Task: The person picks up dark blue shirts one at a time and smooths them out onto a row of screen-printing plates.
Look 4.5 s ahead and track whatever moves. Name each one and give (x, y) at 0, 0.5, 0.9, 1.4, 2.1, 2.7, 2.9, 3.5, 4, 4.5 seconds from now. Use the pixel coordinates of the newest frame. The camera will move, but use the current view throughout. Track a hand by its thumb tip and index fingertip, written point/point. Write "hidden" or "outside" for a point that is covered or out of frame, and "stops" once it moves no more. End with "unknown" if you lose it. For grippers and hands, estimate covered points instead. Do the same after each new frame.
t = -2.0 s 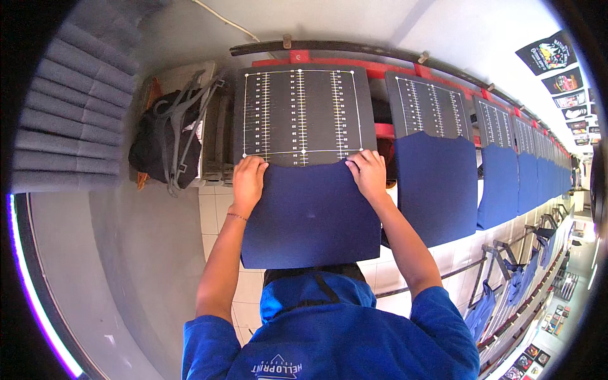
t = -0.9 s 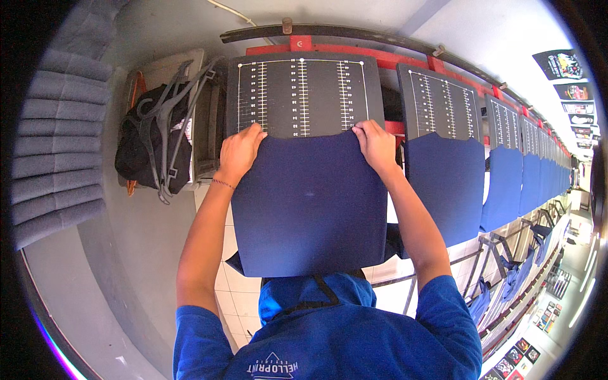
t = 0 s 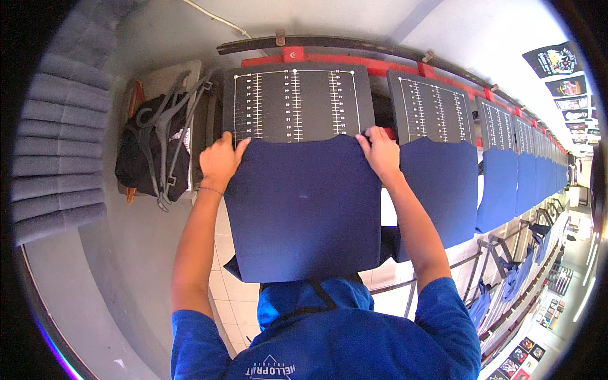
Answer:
left hand: (243, 139)/(226, 143) (217, 179)/(213, 171) (230, 257)/(241, 255) (227, 259)/(238, 257) (221, 265)/(233, 266) (250, 165)/(243, 149) (258, 150)/(254, 146) (259, 139)/(250, 141) (259, 140)/(250, 141) (268, 172)/(258, 145)
right hand: (360, 136)/(369, 135) (380, 159)/(389, 145) (390, 244)/(378, 238) (389, 245)/(380, 241) (396, 255)/(393, 258) (351, 162)/(359, 144) (341, 147)/(345, 138) (341, 135)/(349, 134) (339, 135)/(347, 133) (376, 132)/(386, 130)

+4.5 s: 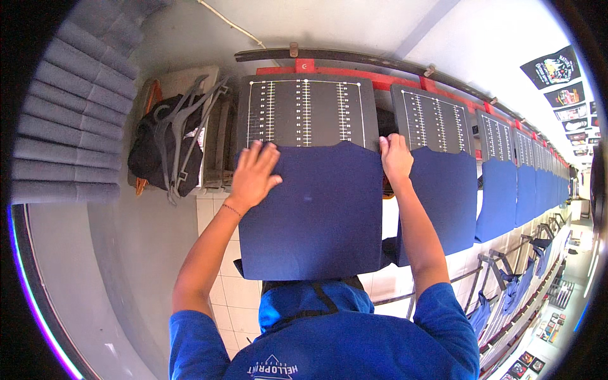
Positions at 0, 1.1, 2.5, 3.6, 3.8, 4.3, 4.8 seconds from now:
left hand: (276, 173)/(268, 147) (232, 248)/(242, 248) (236, 256)/(241, 254) (235, 164)/(235, 162) (229, 163)/(227, 164) (267, 205)/(252, 185) (332, 198)/(315, 172)
right hand: (379, 140)/(388, 139) (391, 250)/(381, 245) (383, 248)/(385, 246) (279, 267)/(267, 237) (248, 176)/(262, 142) (297, 178)/(309, 152) (348, 243)/(348, 215)

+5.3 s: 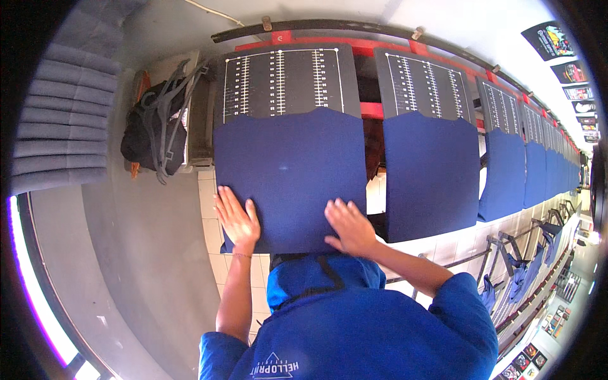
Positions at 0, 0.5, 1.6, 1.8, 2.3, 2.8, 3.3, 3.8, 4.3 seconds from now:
dark blue shirt: (289, 180) (291, 182) (314, 200) (316, 201) (310, 194) (305, 192) (293, 179) (292, 177) (301, 199)
left hand: (255, 203)/(231, 188) (351, 256)/(357, 227) (300, 234)/(300, 229) (302, 235)/(302, 229) (334, 251)/(333, 238) (339, 195)/(339, 166) (323, 261)/(332, 236) (245, 205)/(230, 182) (282, 145)/(271, 118)
right hand: (328, 231)/(330, 200) (366, 195)/(351, 194) (338, 226)/(348, 200) (345, 213)/(357, 191) (345, 248)/(337, 235) (365, 262)/(366, 264) (320, 202)/(331, 172) (344, 215)/(367, 197) (273, 259)/(277, 235)

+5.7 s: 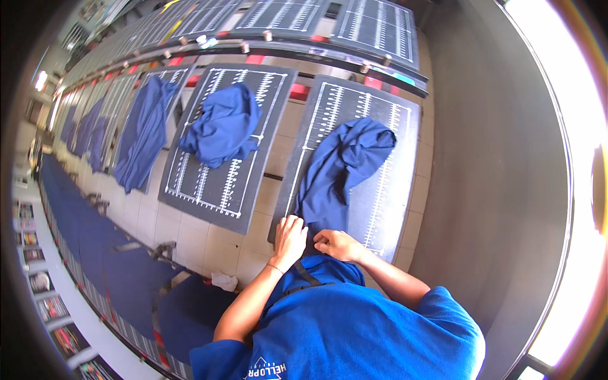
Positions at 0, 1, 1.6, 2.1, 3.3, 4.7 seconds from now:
dark blue shirt: (337, 171) (389, 237) (360, 130) (356, 232) (343, 197) (341, 210)
left hand: (306, 229)/(302, 223) (293, 194)/(309, 176) (199, 8)/(203, 1) (171, 277)/(170, 273) (250, 237)/(259, 240) (284, 155)/(286, 161)
right hand: (319, 245)/(317, 238) (526, 225)/(529, 213) (528, 105)/(520, 103) (517, 233)/(520, 203) (388, 271)/(387, 264) (405, 194)/(404, 194)

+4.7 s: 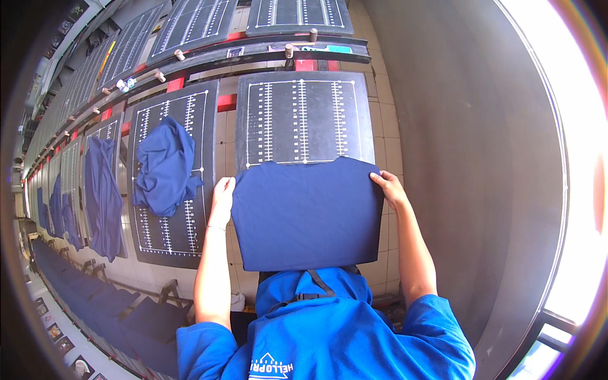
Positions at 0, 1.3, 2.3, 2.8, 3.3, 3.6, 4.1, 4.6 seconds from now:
left hand: (230, 178)/(235, 181) (226, 154)/(224, 157) (225, 243)/(221, 244) (215, 237)/(212, 240) (231, 244)/(226, 235) (240, 250)/(249, 248) (229, 156)/(232, 161) (224, 154)/(223, 159)
right hand: (371, 174)/(370, 172) (377, 150)/(377, 151) (391, 229)/(394, 232) (390, 229)/(388, 234) (387, 238)/(382, 240) (385, 243)/(379, 245) (375, 149)/(366, 154) (379, 146)/(375, 150)

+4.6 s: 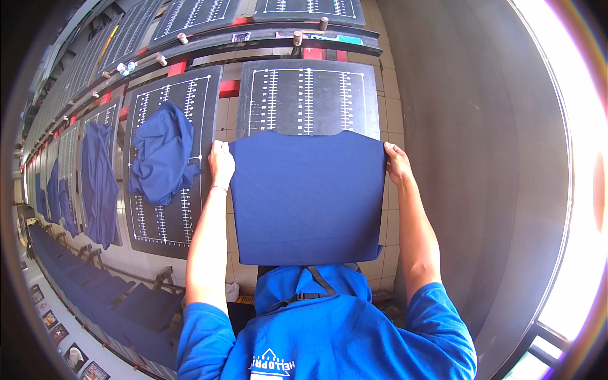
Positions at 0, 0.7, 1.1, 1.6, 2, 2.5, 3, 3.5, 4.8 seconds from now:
dark blue shirt: (309, 198) (307, 196) (305, 196) (300, 196) (306, 196) (316, 197) (311, 194) (307, 197) (296, 206)
left hand: (225, 141)/(223, 146) (234, 218)/(246, 220) (232, 221)/(245, 223) (231, 261)/(236, 265) (279, 246)/(260, 225) (279, 158)/(255, 141) (334, 192)/(319, 168) (258, 230)/(237, 213) (100, 216)/(92, 169)
right hand: (385, 142)/(381, 145) (297, 236)/(291, 206) (267, 218)/(262, 187) (235, 211)/(232, 173) (283, 161)/(293, 128) (343, 174)/(345, 143) (350, 264)/(357, 238) (286, 179)/(307, 148) (122, 178)/(123, 171)

